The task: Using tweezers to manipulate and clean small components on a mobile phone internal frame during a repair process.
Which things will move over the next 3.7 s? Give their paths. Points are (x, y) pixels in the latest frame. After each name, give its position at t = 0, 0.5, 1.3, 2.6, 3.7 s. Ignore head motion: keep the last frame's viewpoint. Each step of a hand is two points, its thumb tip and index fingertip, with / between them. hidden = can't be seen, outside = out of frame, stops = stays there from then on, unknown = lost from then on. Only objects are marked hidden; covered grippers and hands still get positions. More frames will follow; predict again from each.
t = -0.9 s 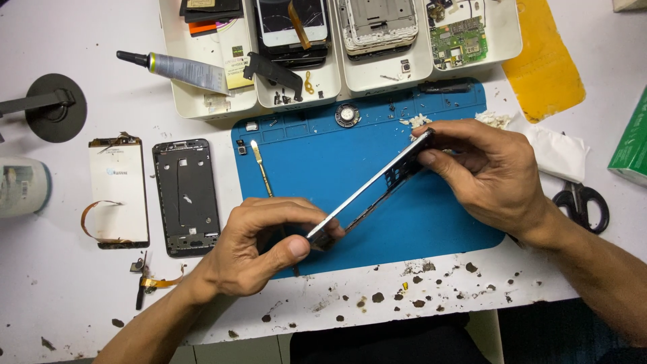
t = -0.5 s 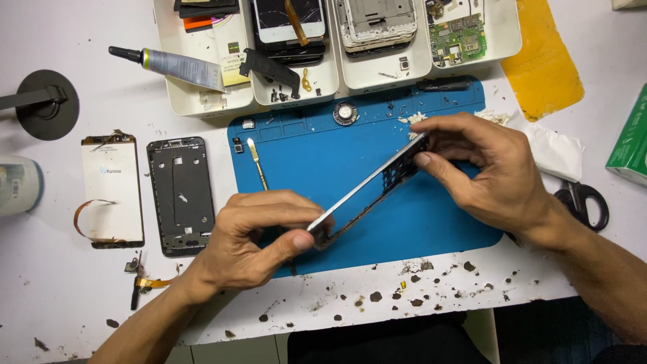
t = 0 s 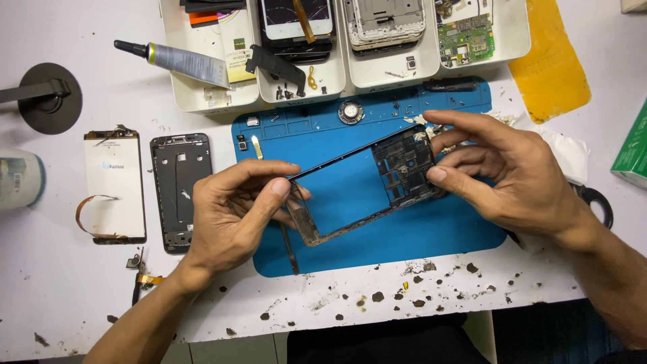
black phone internal frame: (362, 185) (368, 189) (372, 204) (364, 206) (362, 206)
left hand: (287, 183)/(298, 170) (289, 182)/(304, 176) (337, 244)/(346, 243) (348, 241)/(347, 250) (329, 220)/(332, 204)
right hand: (434, 182)/(429, 114) (440, 217)/(431, 123) (420, 170)/(402, 133) (398, 183)/(398, 145) (395, 197)/(393, 142)

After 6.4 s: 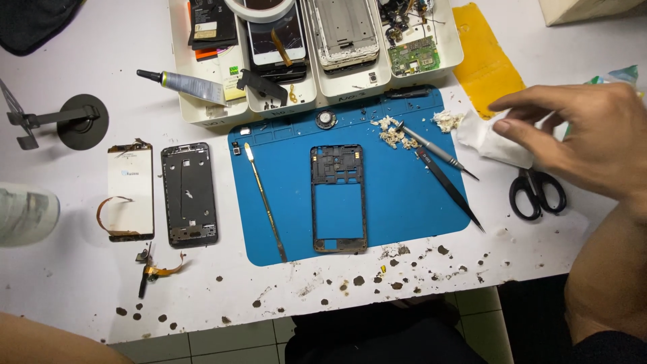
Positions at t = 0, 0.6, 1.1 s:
black phone internal frame: (339, 199) (345, 213) (347, 215)
right hand: (492, 135)/(490, 110) (357, 214)/(388, 226) (359, 209)/(390, 222)

